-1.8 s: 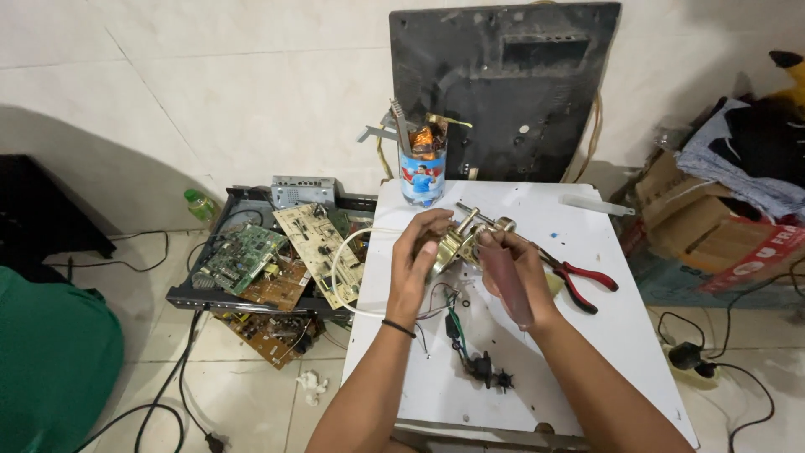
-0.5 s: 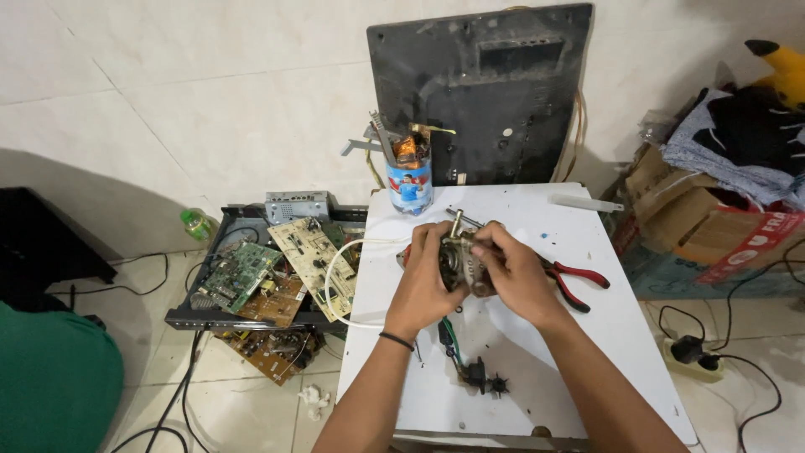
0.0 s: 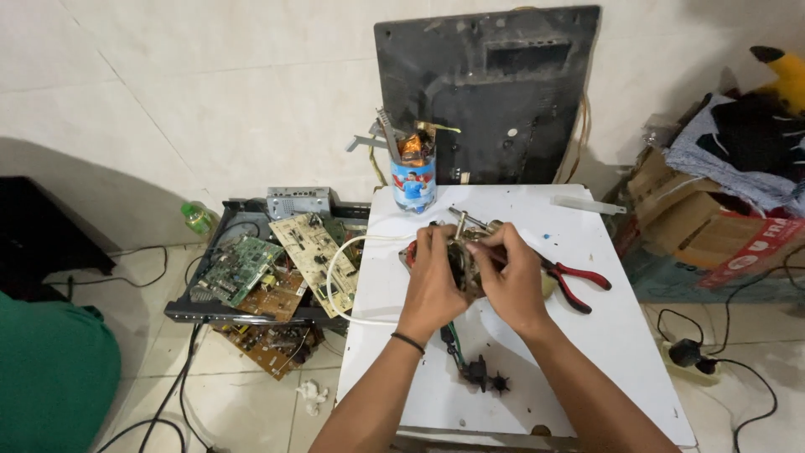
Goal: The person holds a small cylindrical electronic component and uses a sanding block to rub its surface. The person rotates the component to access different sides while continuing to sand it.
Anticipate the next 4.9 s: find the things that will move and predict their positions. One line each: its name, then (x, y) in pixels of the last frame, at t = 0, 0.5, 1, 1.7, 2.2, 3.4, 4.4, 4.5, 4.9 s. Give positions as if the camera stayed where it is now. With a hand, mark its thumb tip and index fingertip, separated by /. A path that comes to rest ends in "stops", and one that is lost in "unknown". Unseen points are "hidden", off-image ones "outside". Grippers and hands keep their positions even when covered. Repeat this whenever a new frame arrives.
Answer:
folded reddish-brown sandpaper: (475, 269) (471, 277) (470, 278) (469, 280) (468, 279) (487, 280) (494, 259) (492, 259) (485, 263)
left hand: (468, 288)/(458, 228) (457, 277)/(447, 224) (452, 285)/(449, 228) (463, 286)/(453, 231) (458, 281)/(451, 229) (463, 288)/(463, 238) (463, 281)/(460, 220) (464, 278)/(457, 213) (454, 271)/(448, 205)
right hand: (472, 243)/(484, 252) (461, 257)/(477, 259) (464, 258)/(480, 260) (461, 251)/(482, 258) (465, 249)/(480, 259) (466, 256)/(469, 256) (489, 234)/(485, 228) (490, 233)/(485, 230) (490, 239)/(480, 239)

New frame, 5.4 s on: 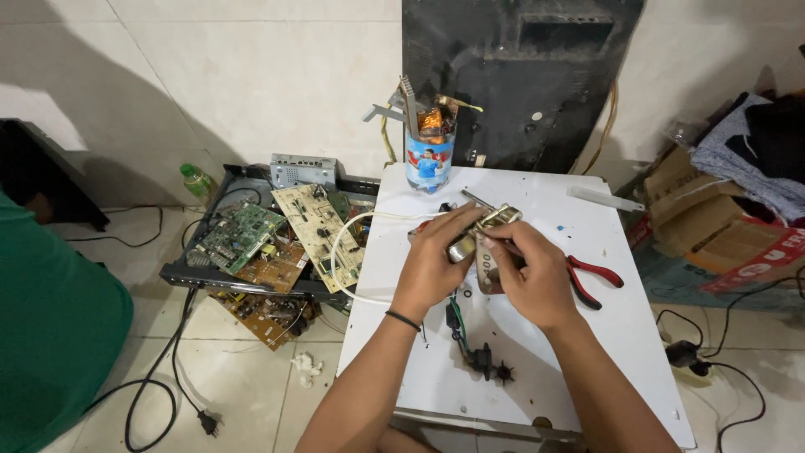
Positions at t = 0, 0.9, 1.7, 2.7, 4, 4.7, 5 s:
left hand: (476, 250)/(486, 209) (468, 255)/(483, 218) (461, 257)/(480, 216) (465, 241)/(473, 208) (470, 245)/(478, 212) (465, 249)/(477, 214) (465, 251)/(477, 212)
right hand: (490, 238)/(487, 233) (485, 246)/(477, 247) (485, 247)/(476, 247) (480, 242)/(477, 230) (472, 241)/(471, 239) stops

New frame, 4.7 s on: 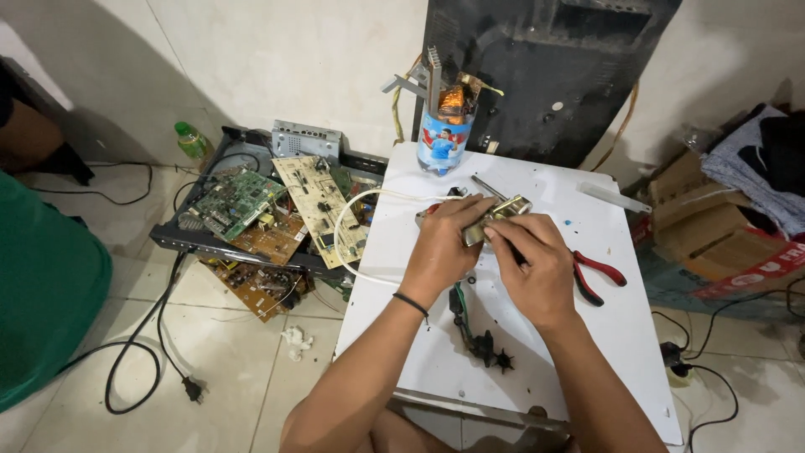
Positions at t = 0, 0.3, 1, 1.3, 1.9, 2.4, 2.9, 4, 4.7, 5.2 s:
brass-colored round motor housing: (485, 226) (485, 228) (484, 229) (482, 227) (481, 230) (483, 227) (464, 206) (476, 214) (481, 230) (480, 233)
folded reddish-brown sandpaper: (514, 250) (514, 253) (513, 254) (511, 255) (513, 255) (535, 255) (530, 251) (525, 242) (513, 252) (513, 257)
left hand: (479, 236)/(495, 200) (479, 237)/(496, 198) (480, 237)/(497, 201) (477, 235)/(492, 197) (483, 237)/(500, 203) (508, 230)/(512, 189) (476, 195)/(472, 168) (514, 243)/(484, 174) (494, 252)/(502, 197) (484, 255)/(504, 204)
right hand: (493, 228)/(490, 223) (493, 229)/(490, 226) (493, 230)/(490, 226) (491, 231)/(491, 227) (494, 228)/(491, 225) (554, 203)/(541, 204) (542, 214)/(529, 204) (525, 216)/(513, 217) (498, 231)/(496, 215) (490, 238)/(489, 232)

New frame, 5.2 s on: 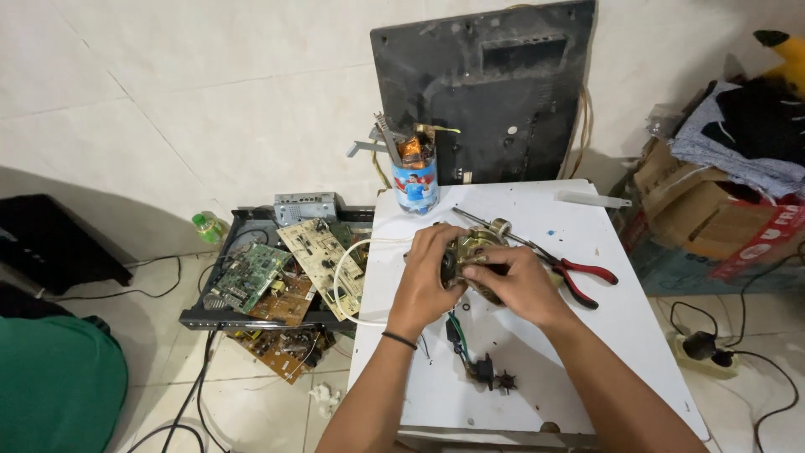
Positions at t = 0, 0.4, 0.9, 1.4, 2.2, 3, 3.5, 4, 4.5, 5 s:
brass-colored round motor housing: (452, 262) (455, 265) (457, 264) (451, 259) (462, 259) (459, 273) (463, 275) (455, 262) stops
folded reddish-brown sandpaper: (487, 278) (485, 280) (489, 280) (487, 275) (486, 263) (498, 273) (503, 276) (508, 279) (499, 266) (492, 262)
left hand: (461, 281)/(466, 232) (461, 282)/(469, 235) (461, 279)/(471, 236) (464, 280)/(462, 231) (469, 274)/(460, 231) (472, 291)/(476, 233) (473, 295)/(479, 236) (466, 285)/(464, 224) (481, 273)/(468, 225) (469, 280)/(458, 220)
right hand: (461, 265)/(461, 259) (457, 274)/(456, 267) (457, 273)/(460, 270) (467, 264)/(467, 268) (474, 246)/(476, 249) (468, 264)/(470, 247) (470, 267)/(474, 256) (488, 245)/(482, 247) (488, 242)/(477, 242) (473, 249)/(481, 250)

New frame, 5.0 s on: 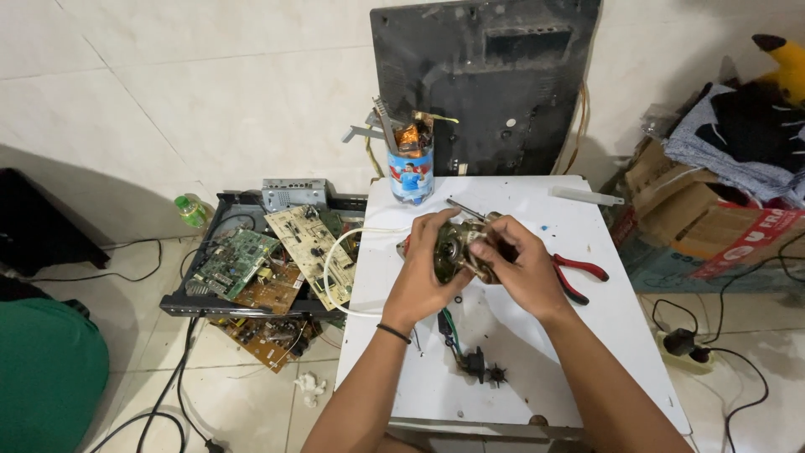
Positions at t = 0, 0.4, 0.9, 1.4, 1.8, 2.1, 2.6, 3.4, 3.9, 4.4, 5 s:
brass-colored round motor housing: (452, 252) (448, 254) (450, 249) (449, 247) (461, 247) (462, 246) (448, 253) (445, 250) (436, 244) stops
folded reddish-brown sandpaper: (491, 255) (489, 262) (492, 253) (488, 257) (493, 256) (496, 254) (475, 267) (468, 245) (457, 237) (456, 243) (458, 248)
left hand: (468, 273)/(458, 211) (465, 286)/(456, 223) (468, 277)/(448, 208) (477, 278)/(449, 209) (500, 316)/(466, 201) (503, 295)/(455, 200) (461, 281)/(448, 206) (458, 265)/(456, 209) (446, 258)/(441, 211) stops
right hand: (473, 241)/(480, 242) (466, 249)/(480, 260) (484, 230)/(485, 251) (470, 244)/(472, 234) (475, 239)/(473, 236) (481, 232)/(475, 237) (454, 259)/(471, 257) (454, 231)/(466, 240) (450, 215)/(456, 227) (444, 227)/(463, 233) (446, 235)/(463, 240)

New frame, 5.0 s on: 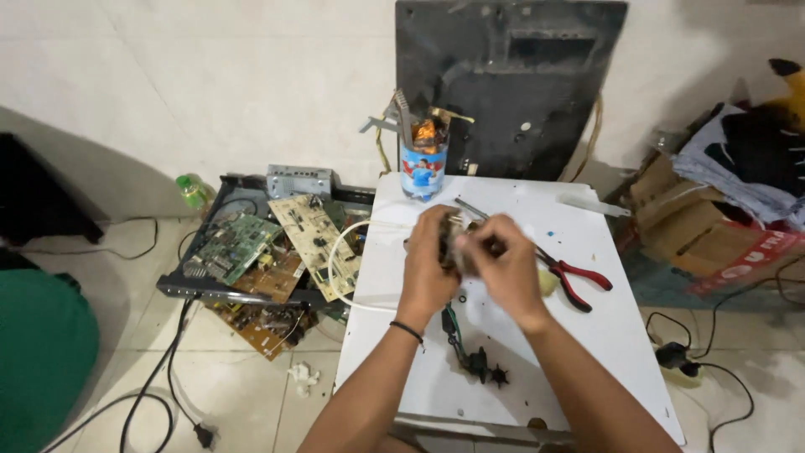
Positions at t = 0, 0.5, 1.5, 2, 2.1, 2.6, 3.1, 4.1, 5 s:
brass-colored round motor housing: (449, 242) (441, 239) (428, 231) (413, 227) (411, 227) (412, 230) (428, 234) (427, 234) (434, 233)
folded reddish-brown sandpaper: (470, 248) (487, 244) (473, 245) (454, 243) (454, 245) (465, 237) (450, 229) (443, 233) (449, 224)
left hand: (456, 262)/(456, 210) (453, 258)/(451, 203) (456, 235)/(435, 202) (442, 229)/(414, 198) (437, 225)/(411, 193) (433, 223)/(407, 194) (447, 251)/(426, 205) (443, 254)/(428, 211) (449, 255)/(438, 210)
right hand: (459, 234)/(475, 240) (489, 218)/(488, 221) (456, 230)/(452, 227) (455, 249)/(458, 223) (455, 250)/(454, 219) (462, 232)/(460, 216) (444, 248)/(454, 262) (439, 251)/(446, 259) (449, 246)/(461, 261)

